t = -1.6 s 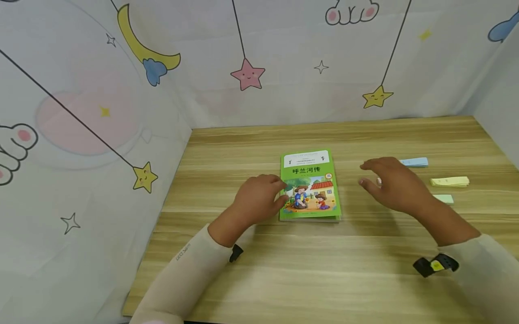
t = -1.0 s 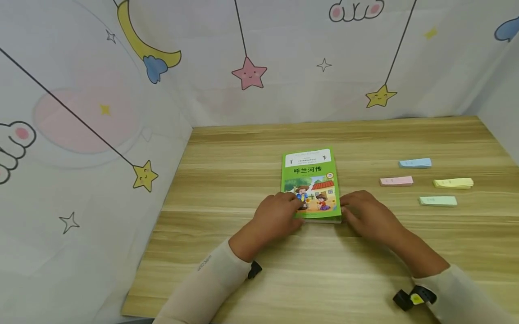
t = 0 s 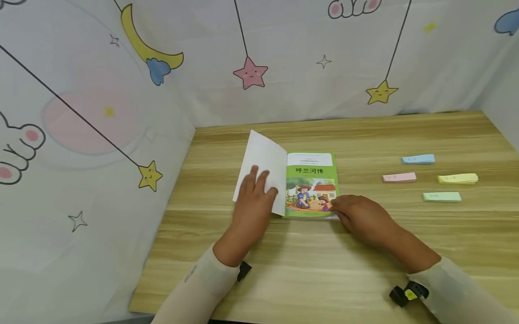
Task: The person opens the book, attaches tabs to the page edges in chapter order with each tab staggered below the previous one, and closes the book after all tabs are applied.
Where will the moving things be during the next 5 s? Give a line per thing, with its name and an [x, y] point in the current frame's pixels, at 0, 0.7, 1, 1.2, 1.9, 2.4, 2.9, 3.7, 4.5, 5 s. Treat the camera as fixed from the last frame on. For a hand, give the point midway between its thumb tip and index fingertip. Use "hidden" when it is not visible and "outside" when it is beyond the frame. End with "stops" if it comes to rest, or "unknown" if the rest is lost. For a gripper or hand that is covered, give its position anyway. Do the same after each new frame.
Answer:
left hand: [266, 194] [288, 200] [272, 185] [256, 175] [290, 214] [277, 181] [284, 212] [263, 179] [286, 215] [286, 217]
right hand: [328, 210] [336, 202] [330, 205] [329, 209] [329, 203] [330, 207] [327, 207] [323, 216] [327, 216] [378, 174]

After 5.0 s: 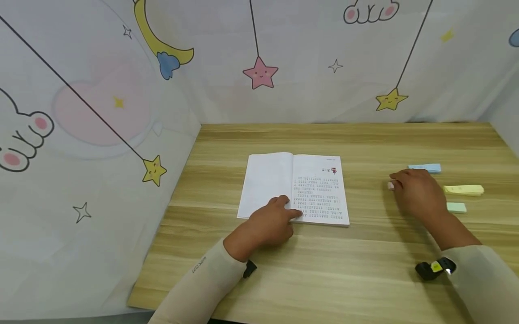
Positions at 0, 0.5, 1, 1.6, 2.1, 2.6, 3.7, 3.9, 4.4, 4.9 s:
pink sticky tab: [392, 185] [393, 185] [393, 185] [393, 185] [392, 185] [386, 182] [341, 158] stops
right hand: [384, 180] [387, 182] [390, 183] [390, 180] [386, 184] [379, 179] [334, 156] stops

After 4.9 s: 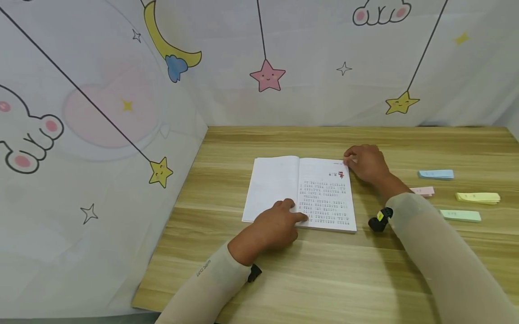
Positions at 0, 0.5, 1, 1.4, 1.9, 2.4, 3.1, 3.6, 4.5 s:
pink sticky tab: [347, 162] [352, 164] [252, 153] stops
left hand: [294, 223] [296, 222] [296, 221] [301, 219] [302, 221] [301, 204] [297, 216] [302, 212] [297, 217]
right hand: [339, 160] [336, 167] [349, 183] [338, 225] [337, 218] [346, 213] [344, 221] [340, 209] [335, 210]

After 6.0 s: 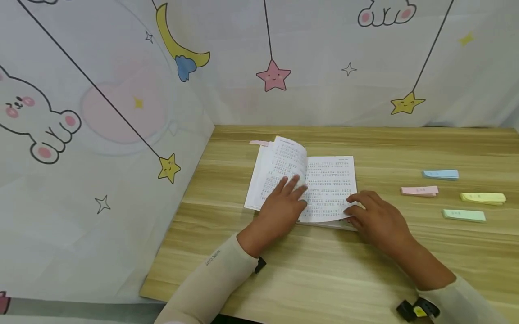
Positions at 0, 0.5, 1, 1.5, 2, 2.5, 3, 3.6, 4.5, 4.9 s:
left hand: [296, 203] [298, 187] [295, 209] [298, 212] [294, 188] [302, 202] [297, 209] [299, 185] [301, 214] [299, 182]

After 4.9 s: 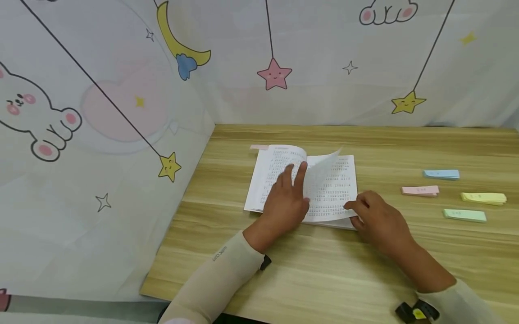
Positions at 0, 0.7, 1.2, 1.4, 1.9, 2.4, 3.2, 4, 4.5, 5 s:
left hand: [300, 181] [306, 204] [302, 199] [301, 210] [302, 210] [293, 178] [298, 198] [301, 211] [297, 192] [300, 202]
right hand: [345, 212] [336, 205] [341, 221] [343, 221] [344, 213] [344, 218] [347, 212] [342, 214] [346, 211] [346, 219]

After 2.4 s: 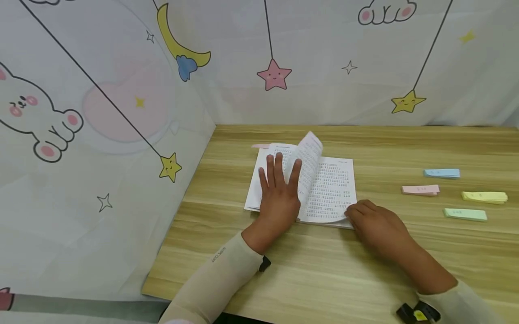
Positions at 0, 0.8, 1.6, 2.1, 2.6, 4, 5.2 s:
left hand: [293, 178] [298, 197] [301, 210] [297, 191] [300, 202] [308, 203] [305, 191]
right hand: [343, 217] [347, 212] [342, 213] [345, 210] [346, 218] [340, 210] [338, 202]

